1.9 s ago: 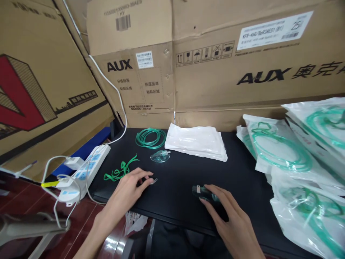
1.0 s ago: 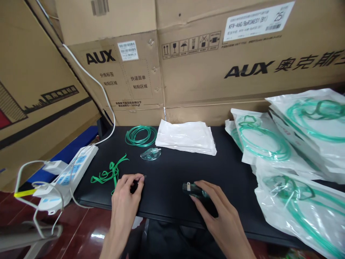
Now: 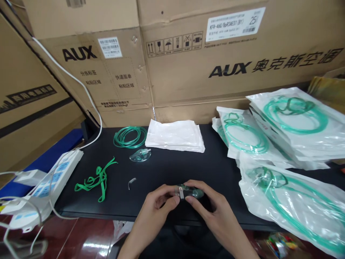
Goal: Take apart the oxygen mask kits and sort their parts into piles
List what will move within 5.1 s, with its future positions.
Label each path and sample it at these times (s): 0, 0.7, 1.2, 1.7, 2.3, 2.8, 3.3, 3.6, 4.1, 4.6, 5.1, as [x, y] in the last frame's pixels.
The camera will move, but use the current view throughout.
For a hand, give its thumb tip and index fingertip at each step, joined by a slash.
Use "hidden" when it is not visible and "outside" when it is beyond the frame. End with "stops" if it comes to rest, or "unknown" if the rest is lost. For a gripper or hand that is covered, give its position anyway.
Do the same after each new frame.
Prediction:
clear green oxygen mask: [189, 192] [197, 191] [193, 191] [197, 197] [192, 207] [189, 208] [190, 197] [190, 197] [191, 194] [155, 147] [145, 153]
small metal nose clip: [181, 192] [190, 187] [187, 185] [190, 191] [180, 204] [177, 210] [146, 191] [133, 183] stops
left hand: [180, 195]/[185, 190] [186, 192]/[190, 192] [184, 189]/[188, 192] [184, 195]/[187, 189] [182, 212]/[186, 197] [175, 216]/[179, 199] [136, 188]/[135, 186] [135, 190]/[138, 175] [133, 182]/[135, 167] [142, 154]/[146, 148] [141, 153]/[144, 148]
right hand: [187, 194]/[184, 185] [194, 189]/[189, 181] [192, 191]/[185, 181] [190, 191]/[184, 184] [189, 211]/[189, 200] [185, 209]/[184, 197] [188, 199]/[187, 188] [188, 200]/[187, 188] [188, 196]/[188, 184] [154, 150]/[153, 143] [153, 157]/[144, 146]

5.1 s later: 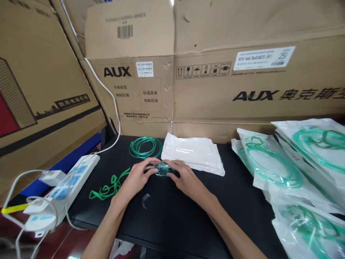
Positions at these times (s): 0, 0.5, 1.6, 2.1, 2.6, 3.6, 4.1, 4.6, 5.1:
white and clear plastic pouch: [310, 232] [310, 232] outside outside [250, 250] [269, 242] [193, 149] [194, 152] [193, 156]
clear green oxygen mask: [295, 217] [295, 217] [306, 224] [238, 216] [217, 206] [233, 208] [227, 209] [221, 209] [215, 210]
coiled green tubing: [318, 240] [318, 240] outside outside [255, 256] [276, 255] [263, 253] [252, 251] [243, 249]
green elastic strap: [318, 227] [318, 227] [323, 231] [249, 219] [225, 207] [242, 210] [235, 203] [228, 197] [222, 191]
left hand: [158, 168]/[161, 163] [154, 167]/[161, 164] [300, 229]/[284, 240] [226, 219]/[212, 232] [205, 202]/[197, 207] [204, 183]/[202, 193] [174, 137]/[168, 132] [203, 154]/[201, 147] [231, 193]/[230, 190]

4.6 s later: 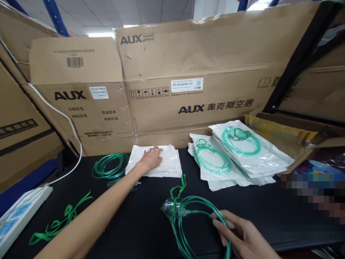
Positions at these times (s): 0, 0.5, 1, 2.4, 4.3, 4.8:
clear green oxygen mask: [174, 207] [170, 210] [166, 203] [160, 226] [144, 219] [144, 219]
coiled green tubing: [196, 229] [189, 227] [184, 211] [182, 219] [109, 165] [109, 165]
green elastic strap: [178, 193] [174, 190] [172, 194] [156, 222] [143, 206] [143, 206]
left hand: [165, 160]/[164, 154] [174, 188]/[176, 187] [170, 210]/[170, 195] [156, 233]/[156, 234] [109, 147]/[108, 145] [128, 197]/[126, 197]

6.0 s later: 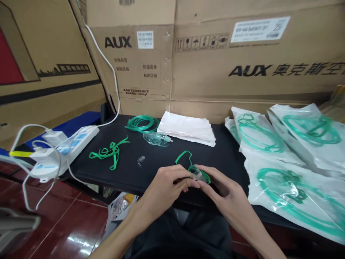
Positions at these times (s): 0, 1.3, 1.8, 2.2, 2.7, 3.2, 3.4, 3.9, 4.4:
green elastic strap: [186, 161] [156, 159] [118, 143] stops
left hand: [195, 180]/[201, 185] [164, 176]/[165, 183] [137, 151]/[134, 149] [191, 164]/[195, 169] [190, 165]/[196, 168] [192, 170]/[195, 170] [191, 168]/[194, 171] [191, 172]/[193, 159] [187, 179]/[192, 166]

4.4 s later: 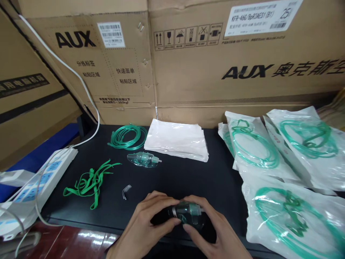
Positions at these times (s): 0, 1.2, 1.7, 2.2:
clear green oxygen mask: [189, 214] [181, 194] [154, 160] [150, 161]
small metal nose clip: [174, 212] [127, 193] stops
left hand: [176, 218]/[181, 201] [132, 199]/[138, 186] [141, 162]/[146, 153] [140, 161]/[146, 153]
right hand: [187, 220]/[184, 202] [182, 198]/[181, 185] [165, 162]/[161, 150] [159, 166]/[151, 152]

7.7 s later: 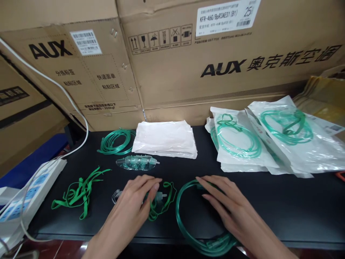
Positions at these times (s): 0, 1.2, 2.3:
coiled green tubing: [206, 217] [202, 174] hidden
left hand: [156, 186]/[164, 183] [185, 149]/[188, 145] unknown
right hand: [209, 195]/[198, 179] [226, 163]/[210, 155] [171, 170]/[167, 169]

